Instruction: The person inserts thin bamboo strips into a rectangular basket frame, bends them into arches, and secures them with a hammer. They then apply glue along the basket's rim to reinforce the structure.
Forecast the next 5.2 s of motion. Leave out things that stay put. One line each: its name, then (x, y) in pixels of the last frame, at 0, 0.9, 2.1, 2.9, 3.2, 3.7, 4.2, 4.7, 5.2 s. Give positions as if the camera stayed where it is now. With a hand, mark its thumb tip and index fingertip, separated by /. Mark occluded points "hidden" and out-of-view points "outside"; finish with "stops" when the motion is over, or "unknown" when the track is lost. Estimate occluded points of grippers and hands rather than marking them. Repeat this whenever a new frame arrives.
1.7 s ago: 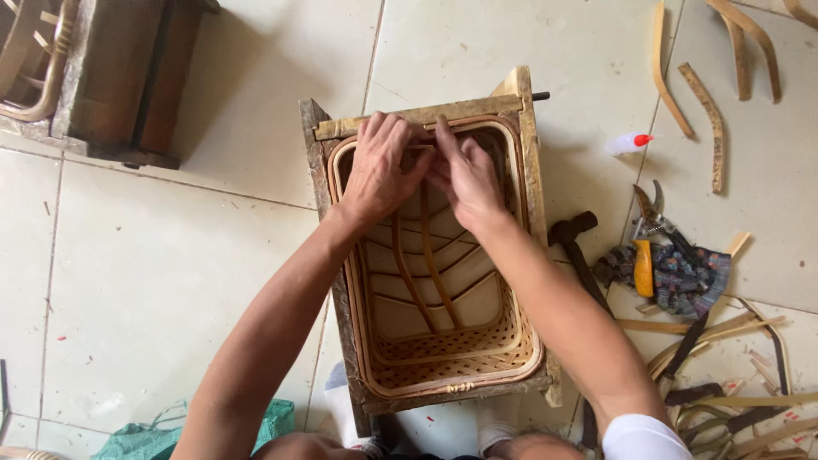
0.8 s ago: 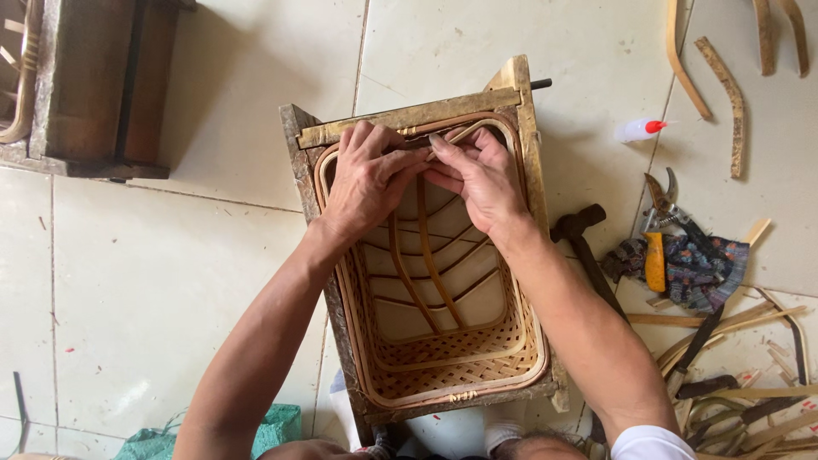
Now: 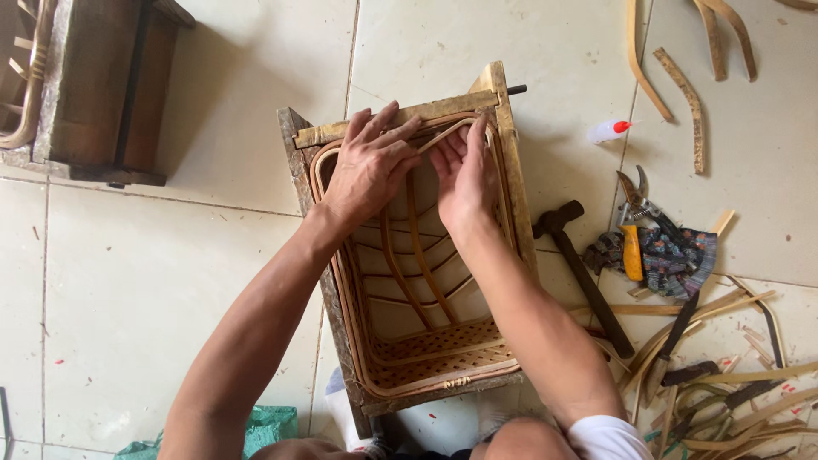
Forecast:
ball-peen hammer: (582, 275) (582, 275) (582, 275) (583, 251) (634, 312) (539, 412) (584, 415) (643, 365) (611, 356)
left hand: (415, 163)/(412, 156) (406, 164)/(401, 172) (407, 150)/(403, 148) (401, 161)/(394, 161) (390, 149)/(385, 152) (386, 153)/(384, 147) (393, 151)/(388, 152) (397, 151)/(389, 152) (398, 149)/(397, 144)
right hand: (484, 123)/(458, 126) (326, 181)/(345, 156) (523, 385)/(501, 349) (566, 248)/(577, 228) (609, 300)/(612, 290) (489, 427)/(463, 390) (556, 414)/(535, 376) (602, 377)/(607, 355) (532, 351)/(550, 350)

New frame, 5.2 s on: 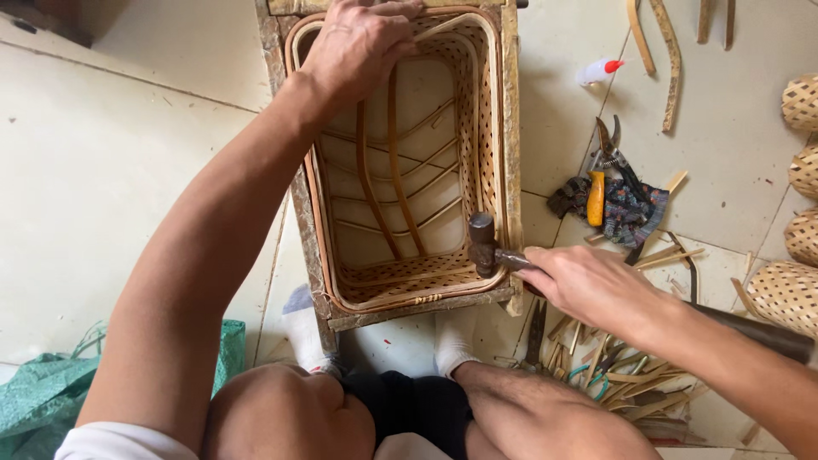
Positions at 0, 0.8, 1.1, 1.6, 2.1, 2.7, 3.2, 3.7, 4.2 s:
woven basket in wooden frame: (397, 160) (403, 163) (403, 172) (403, 179) (409, 181) (417, 178) (412, 183) (416, 179) (420, 177)
ball-peen hammer: (588, 284) (442, 290) (485, 253) (547, 196) (551, 210) stops
left hand: (413, 45)/(411, 40) (401, 43)/(394, 45) (403, 60)/(394, 56) (390, 54)/(392, 49) (402, 63)/(398, 58) (411, 66)/(408, 56) (410, 67)/(407, 60) (411, 60)/(412, 54) (410, 60)/(404, 32)
right hand: (522, 273)/(535, 275) (407, 299)/(407, 286) (479, 258)/(464, 239) (537, 177)/(541, 172) (425, 213)/(416, 203) (321, 182)/(310, 166) (312, 183)/(299, 162) (327, 184)/(305, 164) (515, 128)/(468, 123)

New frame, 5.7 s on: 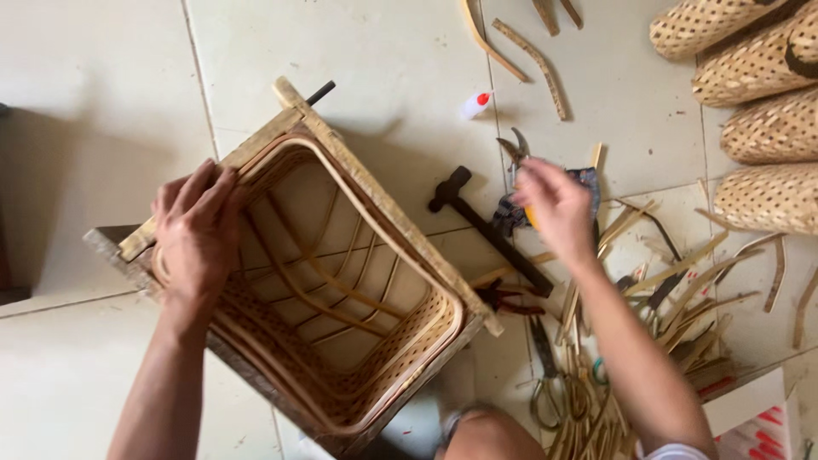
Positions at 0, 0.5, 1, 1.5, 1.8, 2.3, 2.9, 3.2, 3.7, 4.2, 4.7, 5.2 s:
woven basket in wooden frame: (307, 279) (316, 277) (314, 265) (299, 273) (320, 258) (295, 272) (289, 269) (302, 267) (307, 285) (298, 278) (309, 287) (308, 287)
wide flat bamboo strip: (505, 271) (505, 271) (548, 244) (655, 213) (601, 254) (621, 334) (587, 350) stops
thin curved bamboo strip: hidden hidden hidden hidden hidden hidden (573, 294) (600, 255) (659, 210) (404, 229) (404, 236) (393, 241)
speckled bent bamboo strip: (542, 63) (528, 72) (518, 77) stops
left hand: (238, 190)/(231, 173) (227, 203)/(225, 194) (233, 195)/(229, 177) (221, 192)/(219, 177) (243, 166)/(239, 152) (220, 193)/(214, 177) (208, 188)/(202, 173) (222, 188)/(218, 172) (224, 202)/(216, 183) (213, 191)/(204, 171) (230, 189)/(218, 174) (223, 199)/(235, 166)
right hand: (521, 178)/(523, 162) (546, 109)/(553, 101) (514, 282)/(504, 264) (634, 201)/(630, 181) (569, 112)/(564, 59) (623, 285)/(622, 270) (572, 289)/(575, 287) (588, 266)/(591, 266) (646, 208)/(664, 191) (304, 150)/(281, 118) (282, 187)/(264, 161) (266, 213)/(256, 191)

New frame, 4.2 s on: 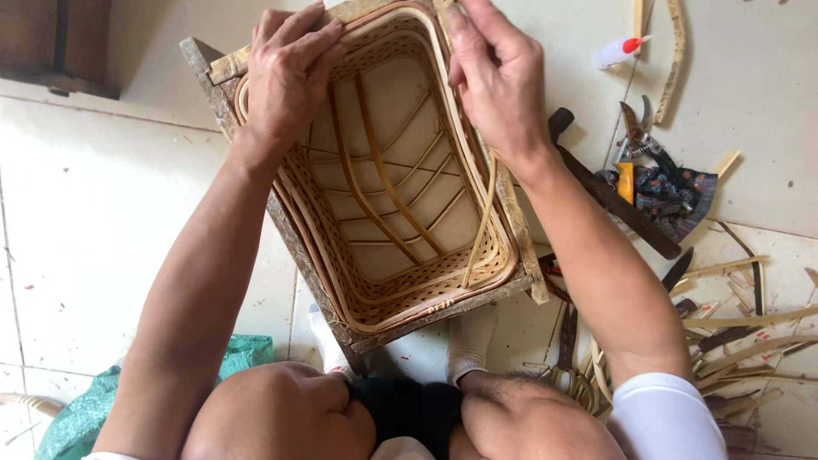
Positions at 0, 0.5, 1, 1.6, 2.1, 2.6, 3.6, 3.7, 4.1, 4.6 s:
woven basket in wooden frame: (377, 172) (383, 187) (383, 185) (414, 179) (363, 220) (376, 217) (363, 204) (361, 203) (350, 220) (358, 222)
ball-peen hammer: (607, 192) (607, 192) (607, 192) (607, 192) (606, 184) (604, 189) (244, 205) (238, 205) (305, 161) (258, 186)
thin curved bamboo strip: (492, 172) (482, 178) (467, 180) (487, 148) (337, 144) stops
left hand: (338, 48)/(339, 23) (352, 54)/(348, 33) (340, 64)/(369, 29) (364, 82)/(325, 68) (247, 215)/(212, 235) (252, 239)/(215, 248) (248, 222)/(214, 217) (247, 220)/(214, 217) (246, 211)/(203, 198) (245, 206)/(213, 201)
right hand: (460, 28)/outside (413, 65)/(406, 31) (383, 88)/(378, 65) (526, 190)/(538, 159) (570, 179)/(580, 155) (611, 175)/(579, 184) (203, 209)/(208, 190) (196, 207)/(197, 177) (238, 127)/(252, 119) (215, 187)/(220, 175)

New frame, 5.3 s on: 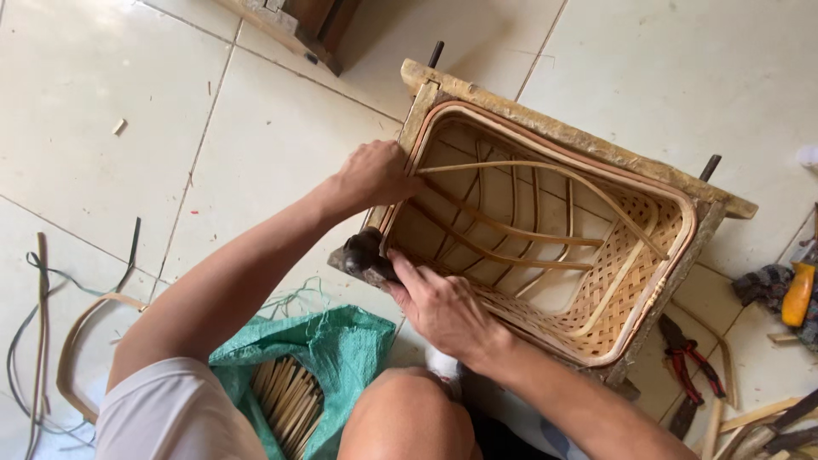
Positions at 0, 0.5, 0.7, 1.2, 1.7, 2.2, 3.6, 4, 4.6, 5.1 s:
woven basket in wooden frame: (534, 230) (528, 230) (526, 232) (540, 230) (535, 236) (512, 227) (491, 221) (481, 225) (486, 228) (471, 216)
ball-peen hammer: (428, 296) (487, 292) (451, 284) (450, 318) (429, 290) (786, 384) (784, 343) (808, 283) (745, 336) (712, 290)
left hand: (417, 176)/(391, 178) (387, 218)/(365, 204) (388, 218)/(365, 203) (418, 191)/(386, 175) (420, 195)/(392, 186) (416, 204)/(382, 143) (623, 177)/(594, 122) (609, 163)/(575, 129) (595, 193)/(562, 126) (535, 161)/(515, 117)
right hand: (391, 282)/(394, 247) (492, 224)/(456, 234) (452, 216)/(418, 227) (419, 300)/(417, 276) (386, 271)/(396, 247) (701, 354)/(689, 329) (727, 305)/(710, 301) (742, 212)/(712, 203) (711, 288)/(708, 280) (676, 262)/(689, 244)

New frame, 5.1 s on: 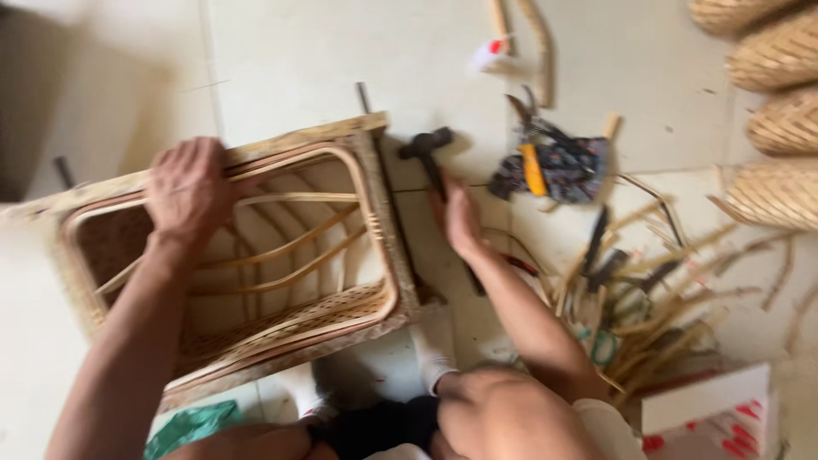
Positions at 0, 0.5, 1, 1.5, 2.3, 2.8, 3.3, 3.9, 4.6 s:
woven basket in wooden frame: (236, 262) (246, 260) (259, 256) (237, 246) (264, 246) (254, 260) (232, 261) (259, 254) (270, 246)
ball-peen hammer: (447, 204) (390, 138) stops
black-bladed knife with wooden handle: (593, 249) (591, 243) (464, 169) (190, 120) (244, 89) (274, 77) outside outside outside
left hand: (262, 184)/(212, 160) (259, 193)/(207, 132) (209, 202)/(192, 175) (195, 203)/(169, 168) (261, 178)/(207, 148) (284, 166)/(232, 147) (275, 174)/(193, 102) (284, 166)/(231, 141) (302, 164)/(256, 142)
right hand: (439, 191)/(440, 172) (575, 234)/(598, 244) (493, 171)/(488, 159) (252, 141)/(266, 136) (320, 113)/(331, 109) (352, 75)/(349, 67) (77, 165)/(103, 158) (21, 171)/(36, 163) outside

